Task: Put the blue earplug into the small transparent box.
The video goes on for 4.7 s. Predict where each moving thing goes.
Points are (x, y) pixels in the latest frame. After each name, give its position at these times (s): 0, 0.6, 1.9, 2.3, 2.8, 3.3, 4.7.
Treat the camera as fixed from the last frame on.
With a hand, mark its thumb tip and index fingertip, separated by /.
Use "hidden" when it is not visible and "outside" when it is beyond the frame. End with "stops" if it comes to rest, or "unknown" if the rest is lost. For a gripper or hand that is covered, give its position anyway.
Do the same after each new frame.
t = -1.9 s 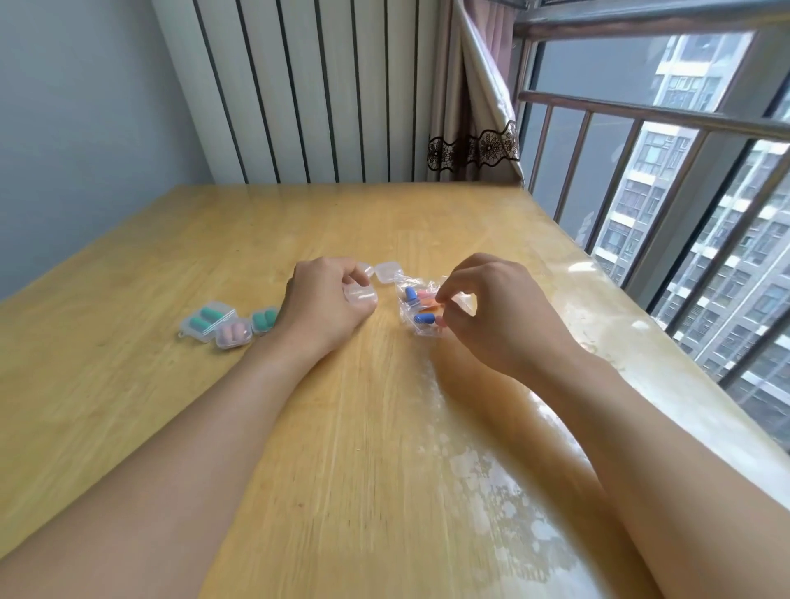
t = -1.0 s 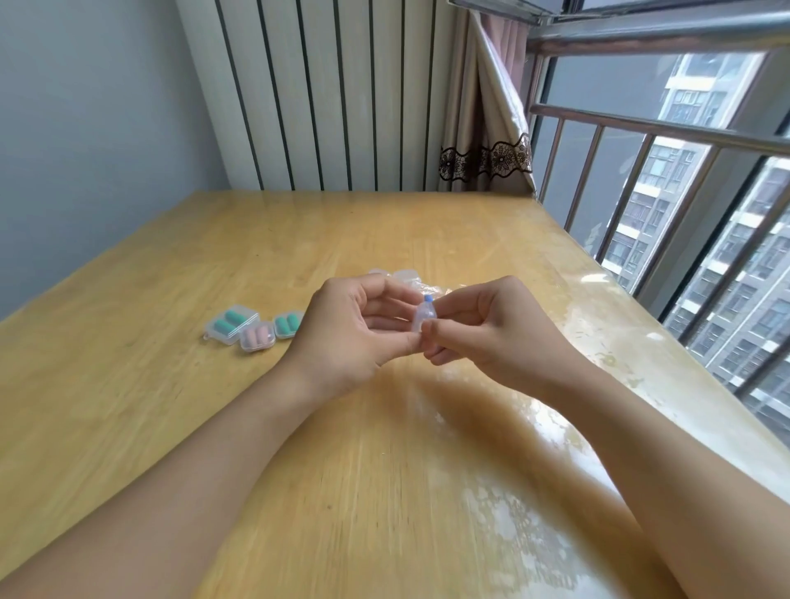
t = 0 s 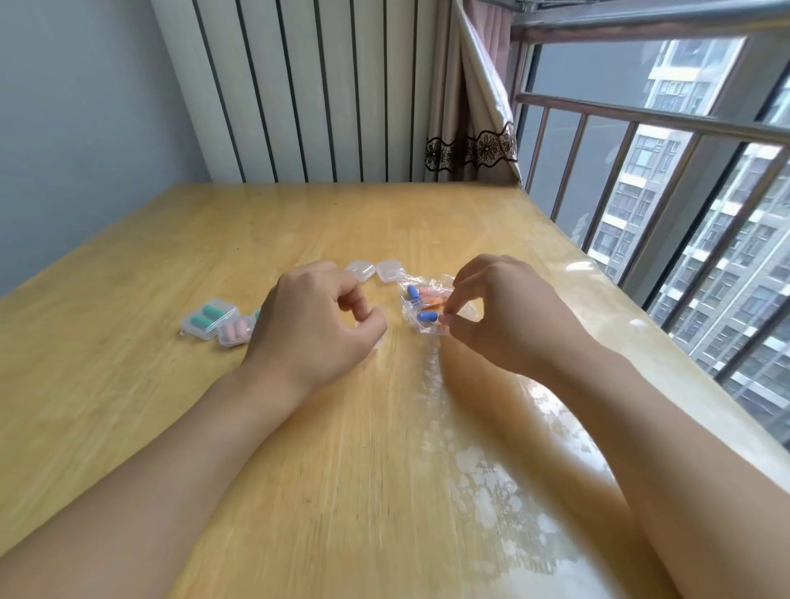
blue earplug: (427, 316) (427, 316) (427, 316) (416, 320) (424, 317) (425, 324) (420, 268)
blue earplug: (412, 293) hidden hidden hidden hidden (419, 317) (425, 290)
left hand: (378, 314)/(361, 323) (431, 311)/(426, 310) (398, 300)/(419, 313) (396, 303)/(410, 294) (412, 306)/(417, 292) (408, 310)/(408, 291) (419, 301)/(405, 279)
right hand: (447, 314)/(442, 312) (434, 318)/(423, 313) (421, 315)/(418, 307) (419, 326)/(407, 314) (412, 323)/(430, 329) (426, 331)/(428, 323) (427, 273)/(421, 285)

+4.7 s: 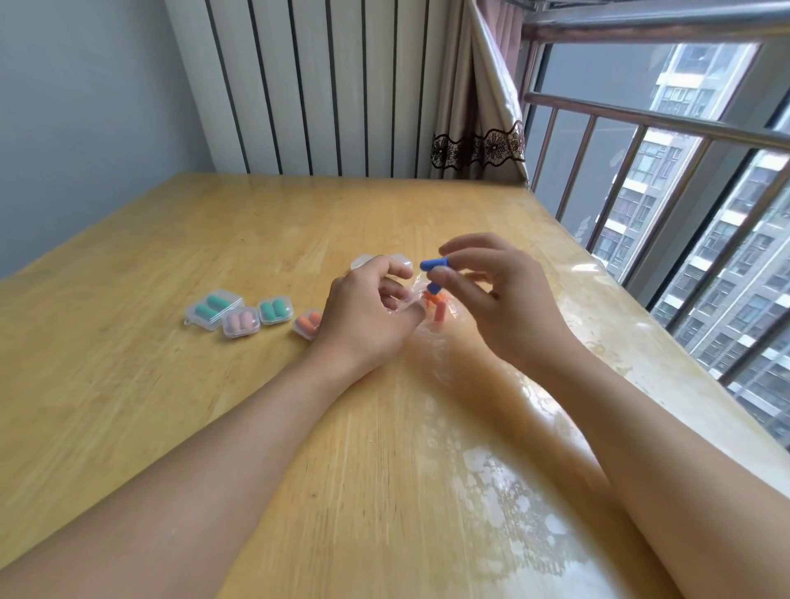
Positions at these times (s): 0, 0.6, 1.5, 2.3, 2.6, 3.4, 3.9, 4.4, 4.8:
small transparent box: hidden (387, 354) (406, 370) (406, 381) (406, 384) (410, 377) (412, 374) (411, 367) (404, 360)
blue earplug: (433, 263) (392, 349) (408, 362) (405, 361) (405, 364) (408, 375) (406, 374) (406, 371) (399, 359)
blue earplug: (434, 287) (416, 365) (441, 371) (412, 371) (414, 379) (416, 368) (417, 378) (418, 370) (409, 361)
left hand: (427, 297)/(413, 274) (389, 341)/(399, 336) (396, 354)/(387, 355) (411, 383)/(404, 364) (415, 389)/(412, 369) (406, 363)/(413, 369) (402, 362)/(393, 338) (430, 389)/(411, 349) (419, 377)/(410, 355)
right hand: (438, 269)/(430, 281) (394, 338)/(418, 373) (411, 352)/(449, 377) (409, 393)/(424, 370) (414, 391)/(410, 377) (414, 379)/(424, 376) (426, 363)/(431, 351) (436, 359)/(429, 351) (424, 366)/(414, 357)

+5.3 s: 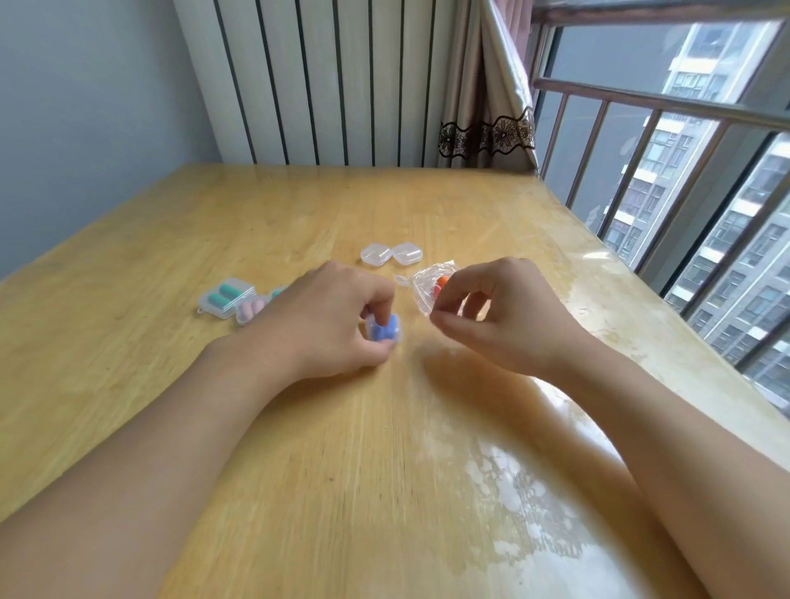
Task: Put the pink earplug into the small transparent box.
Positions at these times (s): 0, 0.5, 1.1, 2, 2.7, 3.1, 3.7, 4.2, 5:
small transparent box: (375, 256) (375, 256) (400, 266) (403, 308) (411, 353) stops
clear plastic bag: (432, 285) (432, 285) (432, 285) (432, 285) (432, 285) (441, 280) (438, 304) (439, 312) (444, 316)
blue earplug: (378, 330) (361, 324) stops
blue earplug: (391, 327) (373, 321) stops
pink earplug: (451, 299) (451, 299) (451, 299) (451, 299) (451, 299) (448, 303) (444, 310) (441, 315) (451, 318)
left hand: (395, 339)/(377, 329) (382, 274)/(369, 231) (413, 269)/(416, 255) (415, 326)/(415, 292) (405, 343)/(389, 347) (446, 299)/(427, 250) (419, 302)/(436, 266) (430, 303)/(435, 269) (453, 314)/(437, 275)
right hand: (443, 318)/(441, 323) (459, 289)/(451, 290) (416, 269)/(412, 258) (412, 309)/(408, 325) (466, 305)/(454, 289) (446, 289)/(450, 308) (431, 299)/(434, 296) (438, 311)/(425, 308) (455, 313)/(447, 309)

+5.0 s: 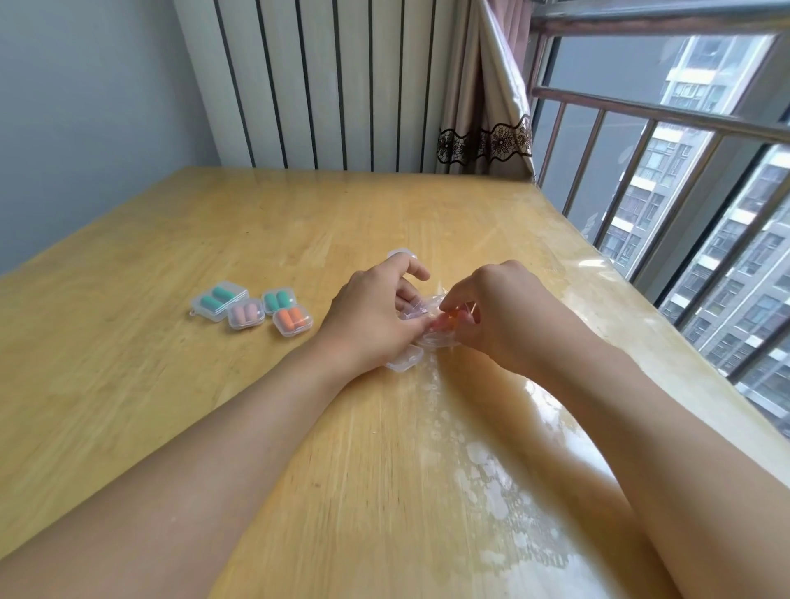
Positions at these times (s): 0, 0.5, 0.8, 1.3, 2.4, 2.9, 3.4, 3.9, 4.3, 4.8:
clear plastic bag: (434, 321) (435, 323) (434, 322) (437, 317) (443, 316) (412, 310) stops
pink earplug: (442, 324) (444, 325) (448, 324) hidden (469, 313) (417, 324) (406, 361) (400, 358) stops
pink earplug: hidden hidden hidden hidden hidden (416, 338) (417, 354) (420, 332) (412, 353) (416, 356)
left hand: (445, 320)/(430, 280) (456, 321)/(430, 286) (450, 321)/(431, 288) (440, 318)/(426, 288) (435, 313)/(436, 293) (387, 309)/(380, 281) (410, 378)/(395, 344) (418, 371)/(412, 336) (422, 374)/(413, 339) (413, 372)/(411, 337)
right hand: (448, 319)/(439, 314) (446, 319)/(427, 310) (446, 327)/(439, 322) (460, 330)/(450, 319) (472, 313)/(486, 315) (422, 333)/(419, 333) (417, 355)/(398, 368) (420, 339)/(431, 333) (413, 363)/(414, 358) (402, 356)/(410, 350)

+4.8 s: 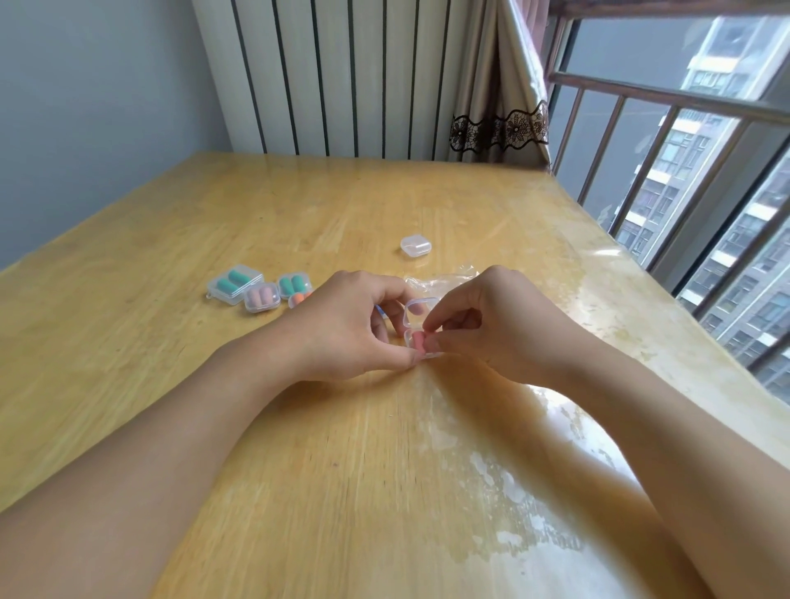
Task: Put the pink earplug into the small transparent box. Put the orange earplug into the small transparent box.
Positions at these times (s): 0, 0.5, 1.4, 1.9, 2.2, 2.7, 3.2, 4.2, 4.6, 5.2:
small transparent box: (421, 333) (423, 330) (406, 333) (369, 326) stops
small transparent box: (415, 246) (415, 246) (415, 246) (415, 246) (418, 249) (451, 276) (435, 273) (431, 299) (427, 330) (416, 336)
clear plastic bag: (441, 285) (441, 285) (441, 285) (441, 285) (441, 285) (441, 285) (441, 285) (441, 285) (441, 285) (467, 282)
pink earplug: (418, 340) (413, 335) (399, 336) (360, 325) stops
pink earplug: (431, 342) (426, 334) (414, 332) (371, 320) stops
left hand: (430, 357)/(427, 323) (423, 349)/(429, 327) (418, 339)/(392, 335) (385, 271)/(375, 249) (404, 263)/(435, 232) (460, 281)/(453, 257) (420, 250)/(432, 265) (431, 315)/(434, 338) (406, 297)/(405, 312) (440, 248)/(423, 229)
right hand: (418, 342)/(426, 336) (431, 333)/(439, 309) (458, 286)/(459, 291) (482, 307)/(474, 308) (472, 306)/(464, 293) (473, 282)/(465, 273) (441, 297)/(446, 274) (442, 305)/(446, 334) (456, 316)/(451, 311) (476, 289)/(469, 271)

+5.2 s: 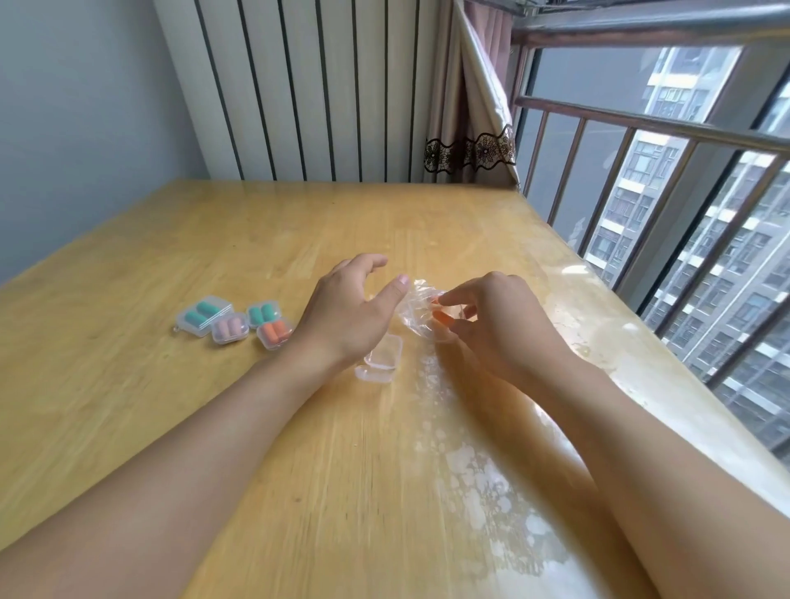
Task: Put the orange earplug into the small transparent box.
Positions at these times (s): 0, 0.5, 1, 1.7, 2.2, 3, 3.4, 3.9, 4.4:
small transparent box: (380, 358) (380, 358) (380, 358) (380, 358) (380, 358) (380, 358) (380, 358) (352, 394) (366, 400)
clear plastic bag: (426, 310) (396, 317) (396, 317) (404, 326) (406, 332) (404, 319) (401, 329) (375, 319) (375, 319)
pair of orange earplugs: (441, 314) (411, 324) (411, 317) (421, 324) (421, 333) (424, 314) (415, 292) (385, 340) (387, 356)
left hand: (403, 274)/(389, 255) (389, 278)/(394, 283) (403, 297)/(401, 291) (398, 301)/(410, 293) (397, 304)/(416, 296) (385, 301)/(396, 292) (392, 286)/(395, 270) (384, 375)/(377, 357) (369, 379)/(375, 375)
right hand: (443, 312)/(436, 295) (435, 328)/(400, 307) (420, 333)/(392, 306) (418, 333)/(406, 309) (417, 345)/(397, 335) (413, 323)/(424, 320) (404, 311)/(414, 301) (381, 370)/(390, 349) (366, 366)/(397, 375)

